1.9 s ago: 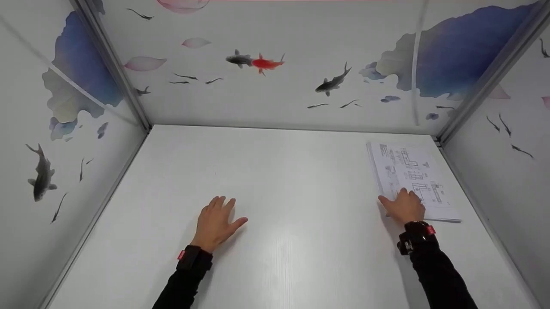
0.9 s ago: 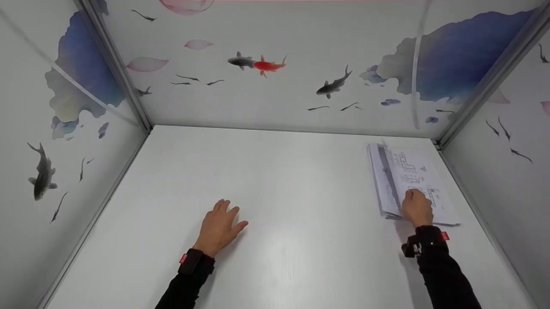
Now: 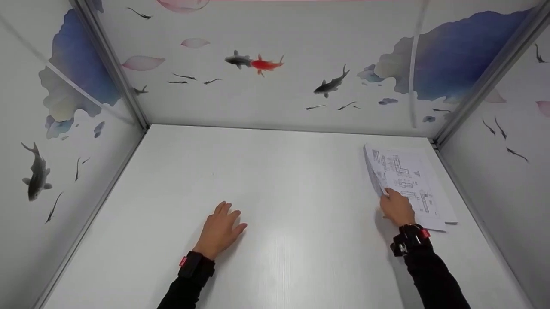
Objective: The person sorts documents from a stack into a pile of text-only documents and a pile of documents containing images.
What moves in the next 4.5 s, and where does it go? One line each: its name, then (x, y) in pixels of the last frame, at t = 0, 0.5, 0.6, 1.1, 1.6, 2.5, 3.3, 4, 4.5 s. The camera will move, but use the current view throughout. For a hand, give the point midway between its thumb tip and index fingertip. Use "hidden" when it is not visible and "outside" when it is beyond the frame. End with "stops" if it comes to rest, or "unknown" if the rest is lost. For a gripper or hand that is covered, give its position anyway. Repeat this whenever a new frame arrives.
technical drawing document: (406, 185) (408, 183) (404, 178) (358, 161) (321, 160) (284, 168) (274, 171) (281, 165) (261, 164)
left hand: (248, 220) (250, 221) (251, 221) (269, 210) (288, 196) (283, 177) (259, 174) (260, 180) (235, 182)
right hand: (387, 193) (397, 187) (394, 186) (359, 183) (328, 186) (292, 201) (316, 181) (311, 179) (294, 181)

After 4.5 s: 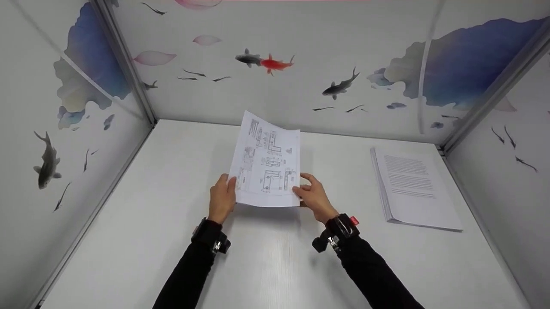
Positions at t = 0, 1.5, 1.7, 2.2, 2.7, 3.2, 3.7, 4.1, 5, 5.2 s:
technical drawing document: (267, 163) (239, 172) stops
half-page text document: (415, 186) (415, 186) (415, 186) (415, 186) (415, 186) (415, 186) (416, 187) (416, 187) (404, 187) (407, 187)
left hand: (241, 180) (210, 195) (210, 195) (227, 185) (249, 185) (257, 184) (260, 185) stops
right hand: (300, 181) (269, 203) (271, 202) (304, 199) (357, 187) (389, 202) (398, 197) (409, 192) (387, 196) (391, 189)

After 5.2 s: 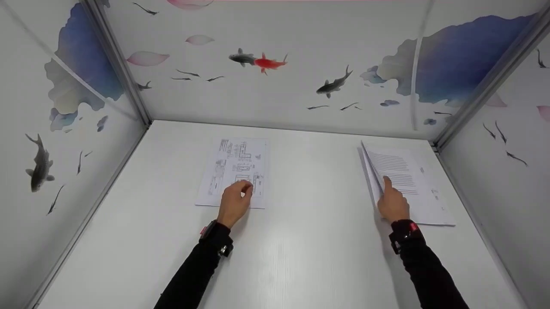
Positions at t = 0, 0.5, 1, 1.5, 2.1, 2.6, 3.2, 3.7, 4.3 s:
half-page text document: (400, 183) (406, 184) (404, 183) (360, 164) (295, 158) (286, 172) (287, 182) (294, 181) (314, 174)
left hand: (257, 188) (259, 189) (263, 190) (280, 189) (300, 173) (291, 174) (284, 175) (280, 174) (289, 201)
right hand: (386, 186) (379, 196) (390, 186) (365, 177) (320, 182) (294, 196) (322, 188) (323, 181) (343, 177)

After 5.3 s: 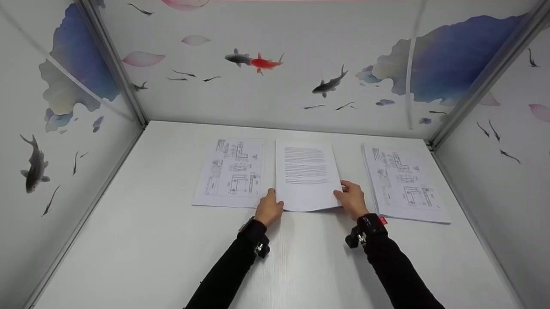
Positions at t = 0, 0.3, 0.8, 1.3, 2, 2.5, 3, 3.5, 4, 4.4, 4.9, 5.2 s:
technical drawing document: (404, 181) (404, 181) (404, 181) (404, 181) (405, 181) (406, 179) (410, 180) (405, 173) (350, 153) (312, 152) (280, 161) (280, 161)
left hand: (283, 198) (282, 200) (285, 202) (294, 199) (294, 197) (292, 197) (293, 198) (295, 199) (295, 197) (298, 182) (288, 169) (285, 173)
right hand: (341, 187) (342, 188) (347, 190) (382, 190) (385, 191) (390, 188) (396, 193) (396, 179) (362, 175) (329, 177) (298, 189) (292, 192)

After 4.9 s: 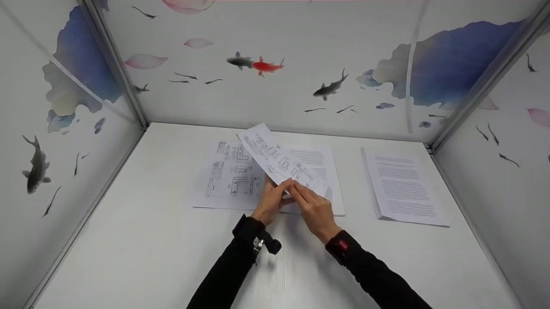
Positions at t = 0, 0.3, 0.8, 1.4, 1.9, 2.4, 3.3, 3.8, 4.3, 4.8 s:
technical drawing document: (282, 163) (281, 163) (283, 164) (282, 173) (277, 172) (257, 165) (235, 172) stops
left hand: (289, 171) (286, 175) (275, 177) (266, 178) (261, 182) (231, 187) (209, 186) (205, 189) (202, 194) (211, 191)
right hand: (299, 191) (293, 194) (290, 197) (316, 186) (308, 186) (284, 184) (264, 203) (267, 201) (264, 202) (302, 188)

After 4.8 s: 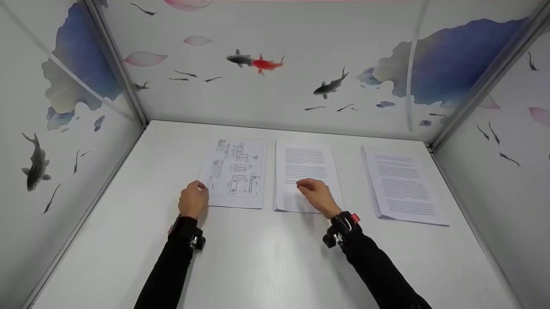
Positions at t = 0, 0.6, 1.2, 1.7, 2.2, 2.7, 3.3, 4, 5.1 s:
full-page text document: (404, 184) (404, 184) (404, 183) (408, 183) (415, 184) (417, 185) (375, 165) (331, 161) (284, 170)
left hand: (210, 189) (225, 187) (228, 187) (232, 189) (234, 189) (234, 190) (250, 188) (277, 189) (289, 169)
right hand: (302, 187) (378, 192) (384, 191) (398, 187) (394, 187) (402, 187) (377, 177) (340, 177) (297, 192)

